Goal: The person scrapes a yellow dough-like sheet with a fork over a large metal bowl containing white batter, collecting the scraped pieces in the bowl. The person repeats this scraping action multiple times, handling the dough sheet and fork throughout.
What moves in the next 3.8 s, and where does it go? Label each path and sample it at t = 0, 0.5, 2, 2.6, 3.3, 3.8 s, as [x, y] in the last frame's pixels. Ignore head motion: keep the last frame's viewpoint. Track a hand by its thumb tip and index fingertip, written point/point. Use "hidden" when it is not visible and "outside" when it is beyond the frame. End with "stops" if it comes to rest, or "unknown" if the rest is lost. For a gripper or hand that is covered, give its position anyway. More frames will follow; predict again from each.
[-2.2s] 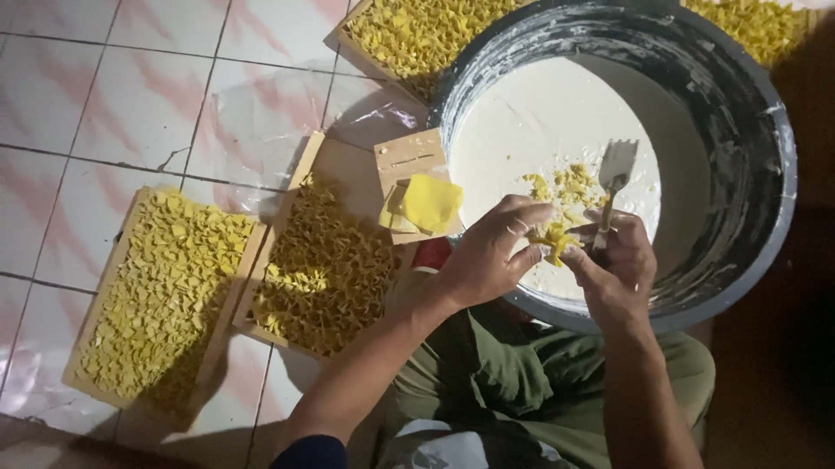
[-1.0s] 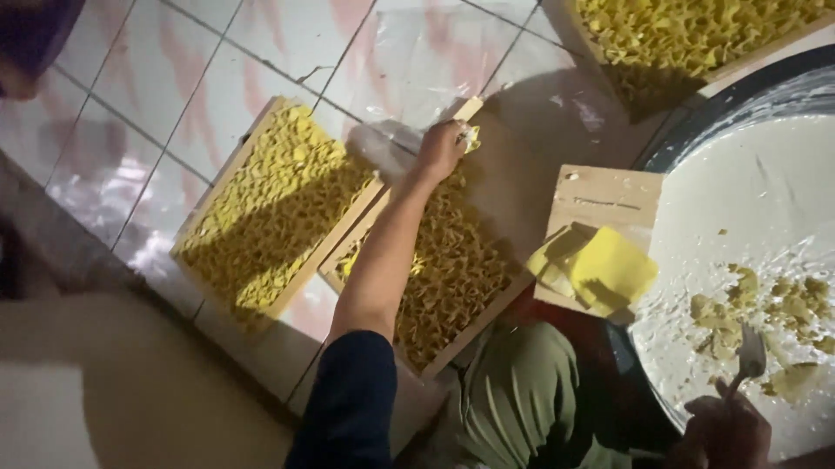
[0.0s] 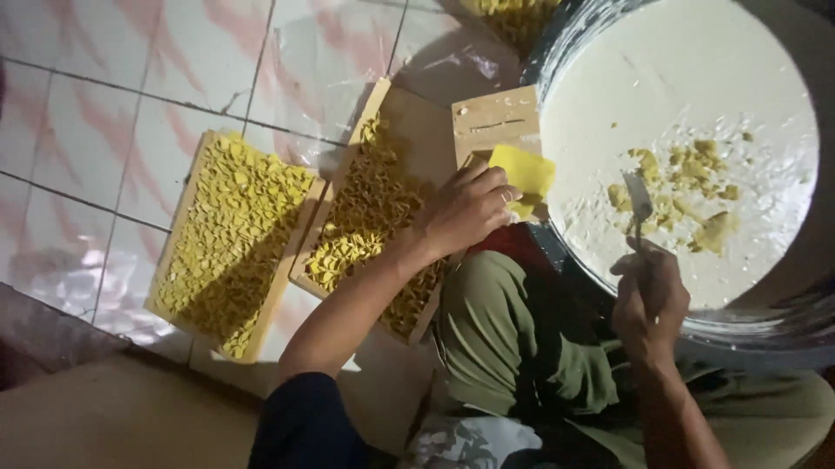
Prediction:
metal fork: [639, 221] [627, 218] [554, 118] [562, 133] [612, 246] [602, 254]
yellow dough wrapper: [523, 173] [520, 179] [525, 173] [446, 169] [481, 172] [493, 168]
left hand: [511, 213]/[517, 191] [501, 197]/[500, 193] [495, 190]/[507, 153] [404, 158]/[431, 144] [439, 145]/[464, 138] [452, 144]/[480, 139]
right hand: [631, 269]/[632, 255] [628, 262]/[625, 249] [517, 170]/[518, 199] [535, 184]/[530, 195] [643, 275]/[639, 273] [616, 280]/[608, 276]

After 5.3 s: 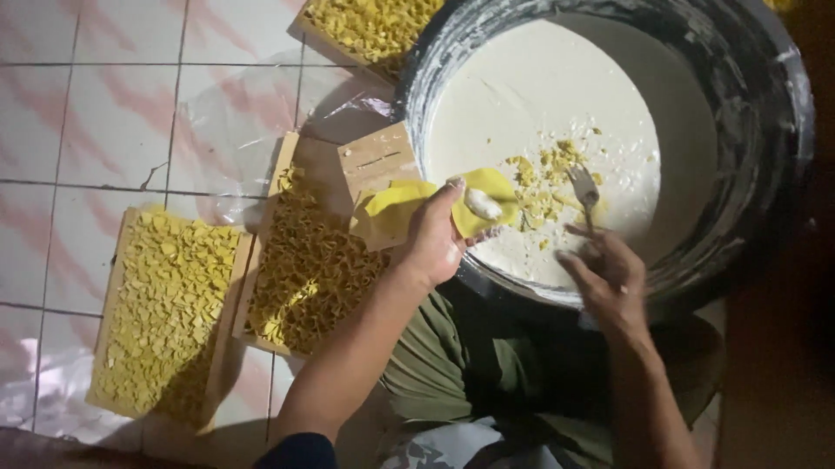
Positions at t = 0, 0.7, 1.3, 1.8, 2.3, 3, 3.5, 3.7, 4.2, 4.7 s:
metal fork: [588, 210] [591, 221] [564, 232] [548, 207] [508, 214] [524, 229] [525, 210] [512, 211] [512, 212] [504, 209]
yellow dough wrapper: [483, 202] [527, 240] [526, 255] [507, 266] [303, 184] [296, 179] hidden hidden hidden hidden
left hand: [460, 176]/[472, 189] [496, 260]/[498, 243] [510, 260]/[512, 256] [497, 271]/[503, 229] [299, 198]/[306, 181] [299, 175]/[304, 175] [353, 199]/[356, 183] [431, 220]/[422, 204] [409, 208]/[407, 207] [415, 218]/[415, 212]
right hand: [557, 255]/[568, 232] [543, 243]/[553, 230] [538, 257]/[542, 248] [517, 273]/[544, 242] [508, 255]/[523, 246] [508, 260]/[524, 247] [514, 244]/[509, 258] [510, 244]/[504, 253] [510, 249]/[504, 248] [502, 247]/[500, 254]

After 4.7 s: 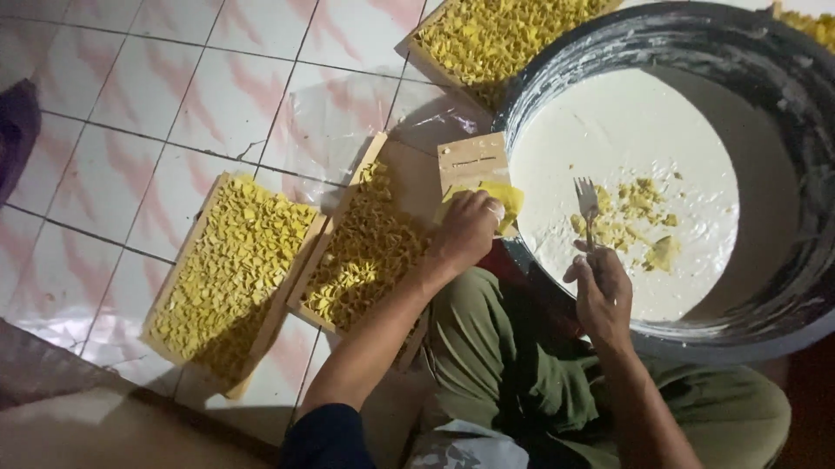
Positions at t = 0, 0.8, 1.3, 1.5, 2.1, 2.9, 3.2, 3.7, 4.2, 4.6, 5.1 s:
metal fork: [588, 221] [626, 226] [562, 254] [574, 270] [591, 258] [662, 252] [668, 242] [695, 241] [698, 229] [645, 203] [622, 218]
yellow dough wrapper: [498, 201] [474, 194] [534, 175] [517, 176] [514, 181] [596, 191] [622, 241] [643, 244] [630, 252] [483, 205] [388, 174]
left hand: [496, 218]/[497, 213] [461, 178]/[463, 179] [520, 152]/[518, 160] [502, 153]/[507, 157] [490, 166]/[497, 171] [578, 160]/[589, 168] [615, 216]/[615, 227] [620, 246]/[628, 239] [619, 245]/[614, 254] [594, 251]/[607, 248] [399, 176]/[399, 172]
right hand: [580, 256]/[576, 264] [627, 257]/[620, 247] [585, 285]/[568, 274] [600, 304]/[581, 286] [616, 280]/[603, 280] [665, 281]/[665, 274] [636, 257]/[644, 246] [653, 257]/[660, 254] [636, 256]/[670, 239] [601, 247]/[642, 220] [596, 247]/[614, 231]

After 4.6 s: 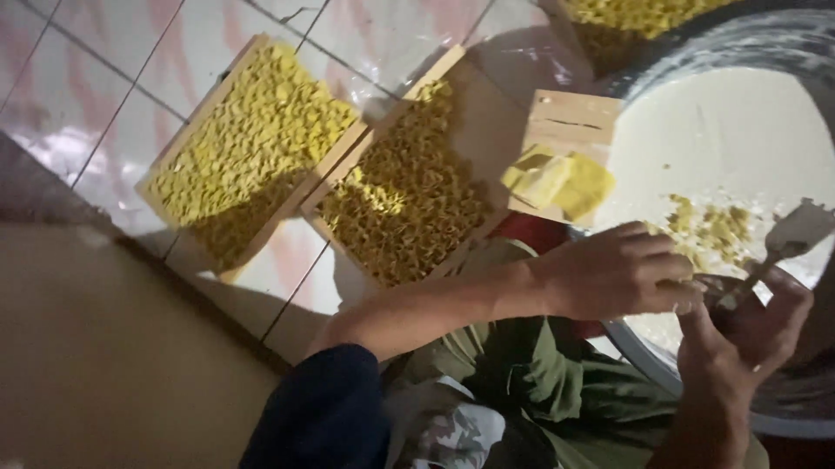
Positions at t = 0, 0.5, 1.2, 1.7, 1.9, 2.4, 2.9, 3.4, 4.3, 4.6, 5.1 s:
metal fork: [770, 263] [711, 259] [700, 255] [690, 250] [690, 250] [674, 274] [620, 285] [612, 292] [695, 298] [758, 296] [793, 294]
yellow dough wrapper: [557, 188] [452, 109] hidden hidden hidden hidden hidden hidden hidden hidden hidden
yellow dough wrapper: [583, 185] [583, 185] [583, 185] [576, 182] [584, 186] [563, 196] [616, 183] [591, 179] [681, 219] [680, 252] [708, 292]
left hand: [669, 288]/[690, 292] [463, 115]/[464, 111] [474, 132]/[479, 121] [560, 207]/[555, 207] [575, 167]/[568, 164] [561, 169]/[552, 170] [611, 155]/[593, 163] [575, 145]/[583, 146] [660, 179]/[652, 183] [667, 215]/[669, 225] [672, 312]/[666, 258]
right hand: [685, 289]/[754, 281] [663, 278]/[695, 270] [653, 278]/[682, 265] [647, 279]/[670, 269] [645, 278]/[668, 266] [672, 302]/[667, 280] [641, 321]/[624, 306] [635, 306]/[615, 296] [707, 344]/[705, 323] [696, 302]/[730, 288] [727, 313]/[747, 301]

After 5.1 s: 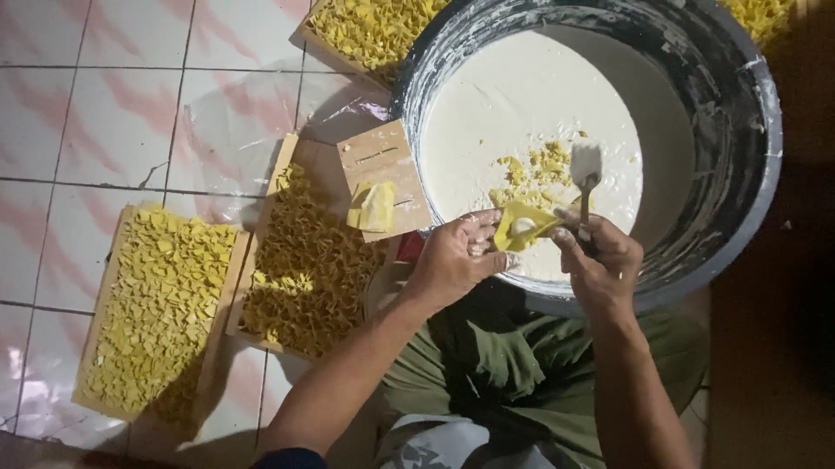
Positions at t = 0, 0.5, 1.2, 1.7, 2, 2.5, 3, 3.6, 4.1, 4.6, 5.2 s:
metal fork: [584, 193] [608, 209] [604, 205] [546, 192] [520, 188] [512, 199] [532, 209] [535, 212] [525, 212] [521, 211] [399, 171]
yellow dough wrapper: [523, 227] [541, 235] [531, 245] [499, 250] [495, 243] [358, 210] hidden hidden hidden hidden hidden
left hand: [500, 259]/[487, 217] [514, 248]/[521, 238] [518, 248]/[528, 204] [485, 251]/[516, 221] [475, 248]/[491, 220] [352, 223]/[360, 212] [342, 189]/[339, 208] [302, 206]/[303, 198] [393, 220]/[386, 207] [366, 207]/[366, 202] [358, 200]/[359, 197]
right hand: [556, 232]/[563, 216] [568, 244]/[570, 227] [545, 246]/[568, 217] [509, 252]/[535, 215] [500, 252]/[519, 205] [505, 247]/[518, 217] [516, 246]/[526, 228] [515, 246]/[527, 228] [506, 250]/[516, 233] [507, 248]/[515, 230] [395, 206]/[387, 208]

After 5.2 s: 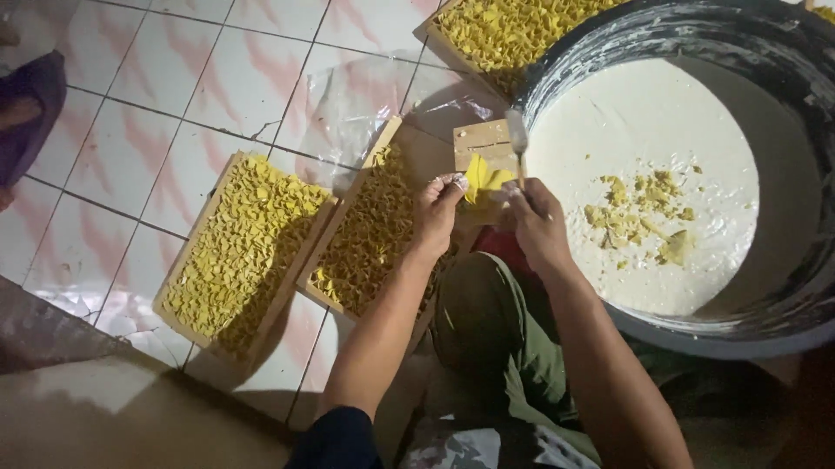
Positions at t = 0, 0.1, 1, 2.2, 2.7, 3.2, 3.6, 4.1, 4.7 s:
metal fork: [519, 159] [517, 159] [523, 157] [524, 149] [548, 150] [590, 153] [644, 157] [577, 247] [576, 271]
yellow dough wrapper: [496, 184] [493, 179] [482, 193] [488, 190] [505, 192] [542, 209] [536, 191] [535, 200] [520, 180]
floury yellow dough wrapper: [476, 177] [464, 175] [429, 179] [464, 170] [470, 163] [492, 155] [498, 146] stops
left hand: [464, 181]/[464, 179] [447, 177]/[447, 174] [417, 172]/[416, 172] [452, 173]/[456, 166] [466, 161]/[463, 148] [519, 179]/[509, 136] [539, 187]/[532, 194] [535, 182]/[530, 185] [515, 144]/[514, 156]
right hand: [506, 190]/[497, 191] [503, 189]/[494, 189] [509, 189]/[506, 187] [502, 187]/[506, 182] [530, 193]/[527, 192] [558, 197]/[558, 194] [643, 193]/[634, 172] [602, 283]/[589, 269] [594, 287]/[585, 277]

